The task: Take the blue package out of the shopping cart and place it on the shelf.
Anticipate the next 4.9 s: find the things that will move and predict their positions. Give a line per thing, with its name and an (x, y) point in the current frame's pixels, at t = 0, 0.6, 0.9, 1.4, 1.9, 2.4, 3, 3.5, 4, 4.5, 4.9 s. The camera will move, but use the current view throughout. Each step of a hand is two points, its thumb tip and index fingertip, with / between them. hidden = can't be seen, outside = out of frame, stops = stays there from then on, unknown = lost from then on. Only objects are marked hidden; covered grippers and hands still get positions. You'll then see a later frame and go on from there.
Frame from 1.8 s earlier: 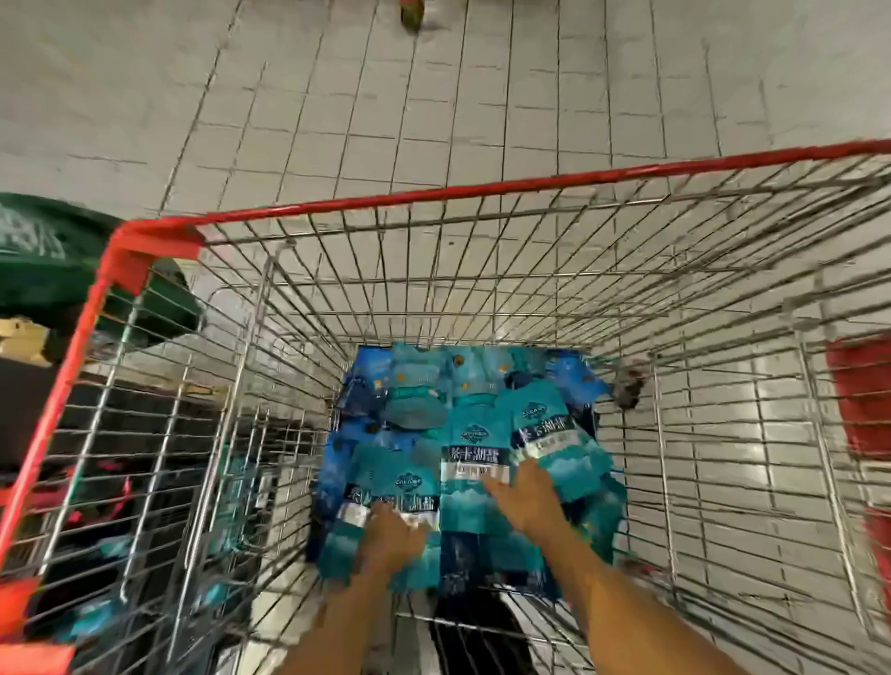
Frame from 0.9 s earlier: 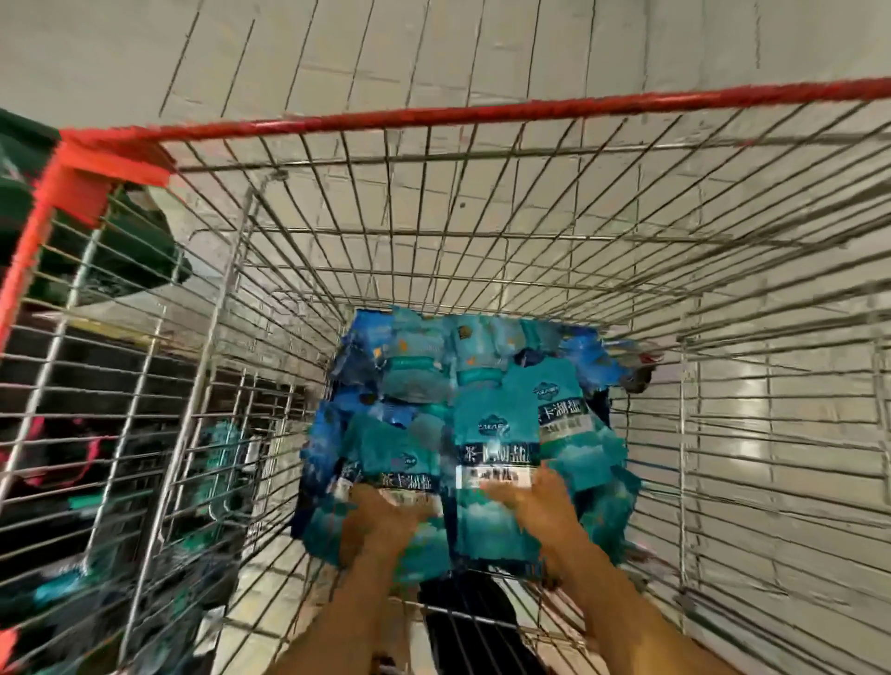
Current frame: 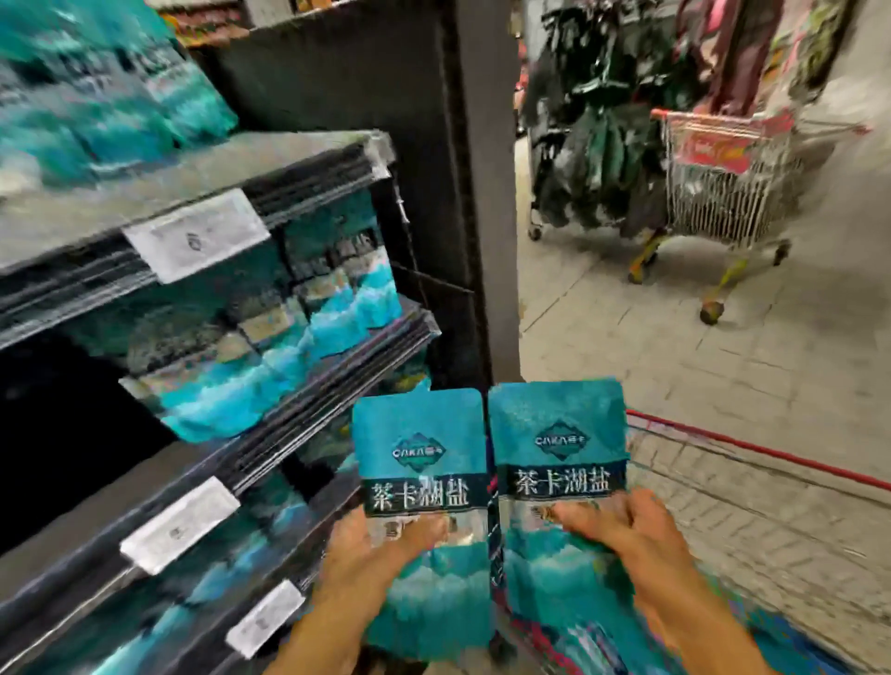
teal salt pouch: (423, 518) outside outside outside outside outside stops
teal salt pouch: (561, 501) (57, 476) (14, 459) (62, 435) (91, 409) stops
teal salt pouch: hidden hidden hidden hidden hidden hidden hidden (602, 645) (612, 645) (660, 600) (556, 453)
teal salt pouch: outside outside outside outside outside outside outside outside outside outside (709, 518)
left hand: (453, 537)/(428, 494) outside outside outside/(10, 464) (3, 476)/(10, 475) (161, 593)/(165, 587) (646, 604)/(642, 610) (597, 660)/(563, 625) (617, 672)/(589, 655) (670, 613)/(655, 598) (562, 454)/(549, 434)
right hand: (556, 536)/(594, 520) (92, 486)/(99, 452) (41, 453)/(53, 438) (120, 470)/(152, 417) (177, 469)/(185, 444) (387, 474)/(386, 464) (833, 665)/(835, 672) outside outside outside (703, 529)/(711, 488)

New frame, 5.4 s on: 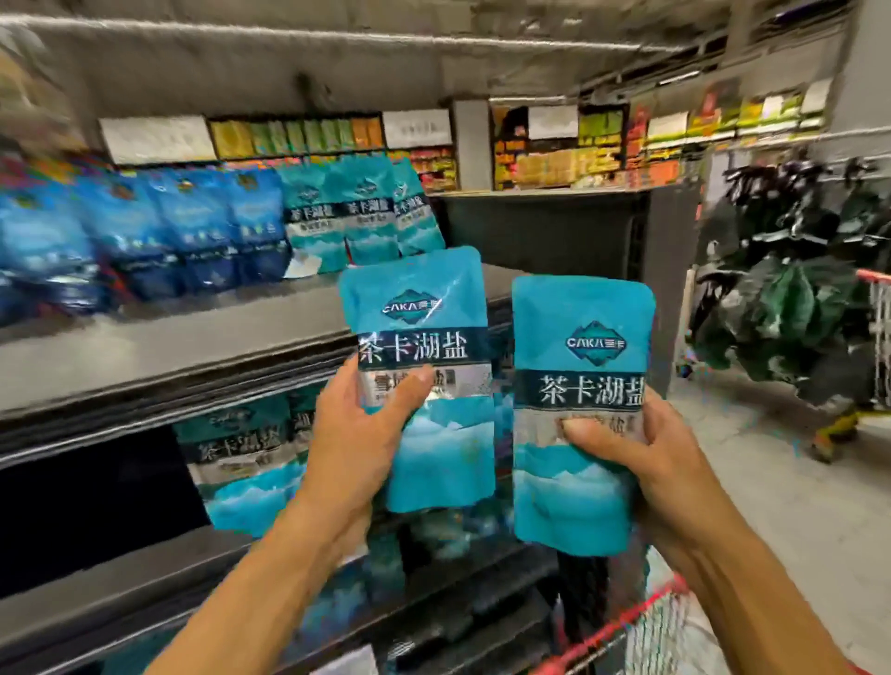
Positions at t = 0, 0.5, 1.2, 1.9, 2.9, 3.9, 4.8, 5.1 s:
teal salt pouch: (425, 379) (260, 179) (310, 228) (314, 222) hidden hidden hidden hidden
teal salt pouch: (578, 413) (398, 185) (380, 219) (369, 216) hidden hidden hidden hidden
left hand: (428, 372)/(417, 353) (284, 188)/(276, 168) (327, 261)/(316, 247) (329, 272)/(302, 251) (729, 511)/(732, 511) outside outside outside
right hand: (565, 436)/(569, 392) (382, 208)/(389, 187) (369, 251)/(382, 233) (378, 260)/(393, 245) (854, 527)/(867, 563) outside outside outside

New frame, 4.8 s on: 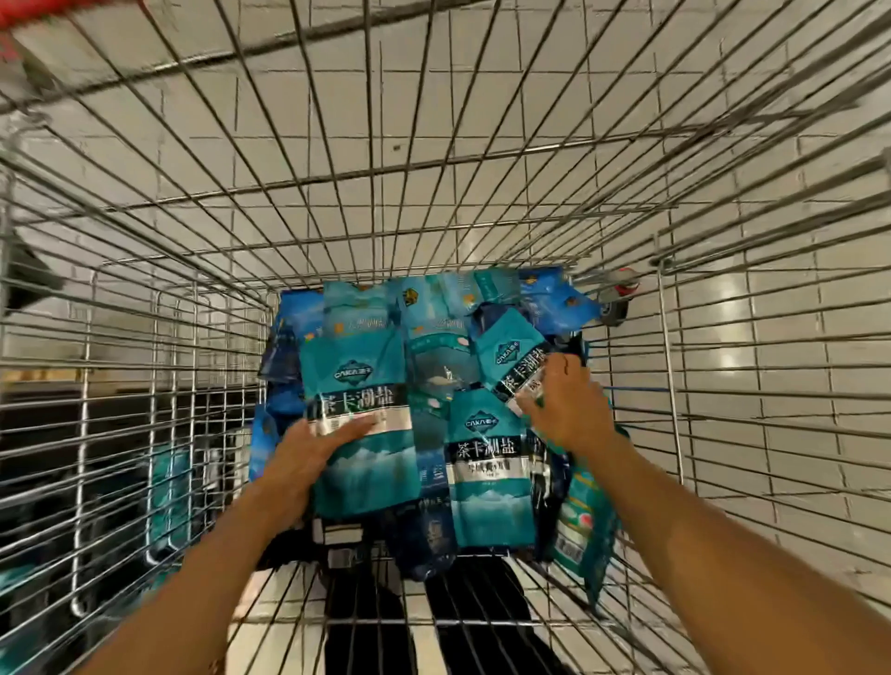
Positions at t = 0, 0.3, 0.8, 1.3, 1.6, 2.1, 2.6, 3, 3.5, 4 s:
teal salt pouch: (361, 418) (336, 447) (290, 432) hidden hidden hidden hidden hidden hidden hidden
teal salt pouch: (522, 369) (526, 389) (583, 419) hidden hidden hidden hidden hidden hidden hidden
left hand: (374, 426)/(366, 415) (351, 462)/(345, 449) (310, 461)/(310, 428) unknown
right hand: (517, 397)/(550, 369) (508, 419)/(530, 401) (565, 444)/(581, 393) unknown

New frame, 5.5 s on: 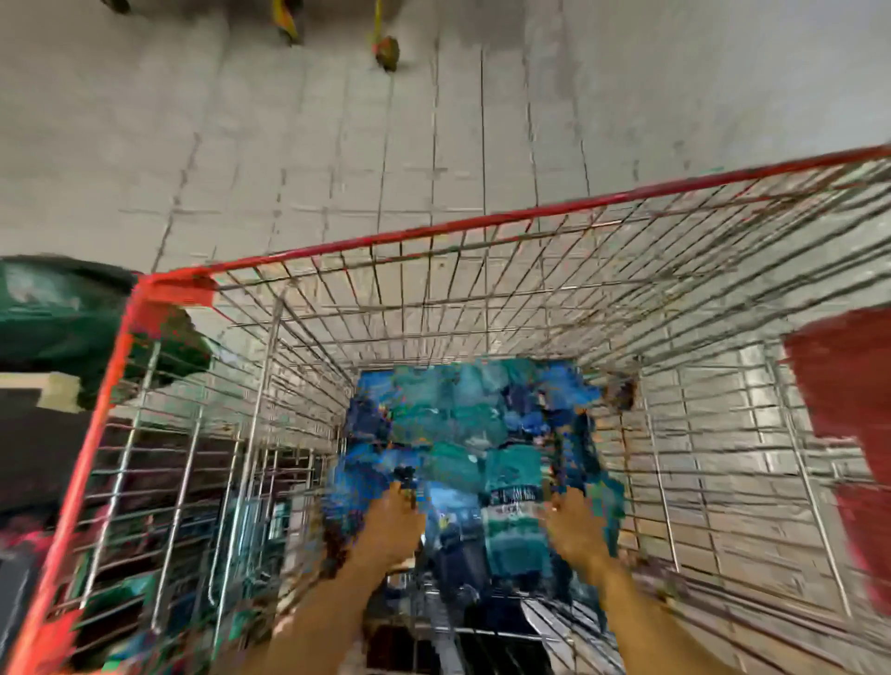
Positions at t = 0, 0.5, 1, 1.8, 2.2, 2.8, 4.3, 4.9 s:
teal salt pouch: (514, 512) (512, 505) (511, 500) (520, 527) (491, 510) hidden hidden hidden
light blue salt pouch: (416, 406) (416, 406) (421, 404) (406, 435) (321, 418) hidden hidden hidden
left hand: (413, 504)/(413, 510) (425, 413)/(380, 420) (429, 396)/(399, 411) (415, 445)/(404, 439) (303, 429)/(283, 394) unknown
right hand: (536, 502)/(542, 514) (510, 505)/(569, 497) (495, 508)/(545, 495) (499, 531)/(533, 518) (480, 534)/(531, 428) unknown

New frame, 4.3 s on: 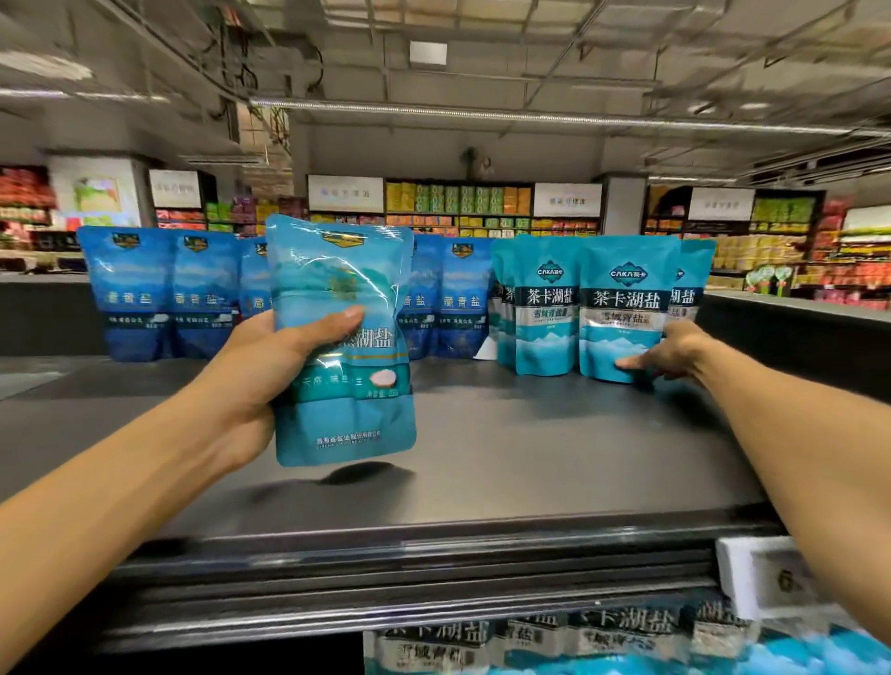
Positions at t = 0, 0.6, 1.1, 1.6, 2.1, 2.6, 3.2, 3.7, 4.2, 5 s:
teal salt pouch: (626, 308) (610, 317) stops
light blue salt pouch: (341, 341) (303, 355) outside outside outside outside hidden hidden hidden hidden
left hand: (364, 317)/(367, 308) (326, 325)/(332, 310) outside outside outside outside outside unknown
right hand: (613, 364)/(636, 348) (543, 289)/(556, 299) outside outside outside/(25, 637) outside outside unknown

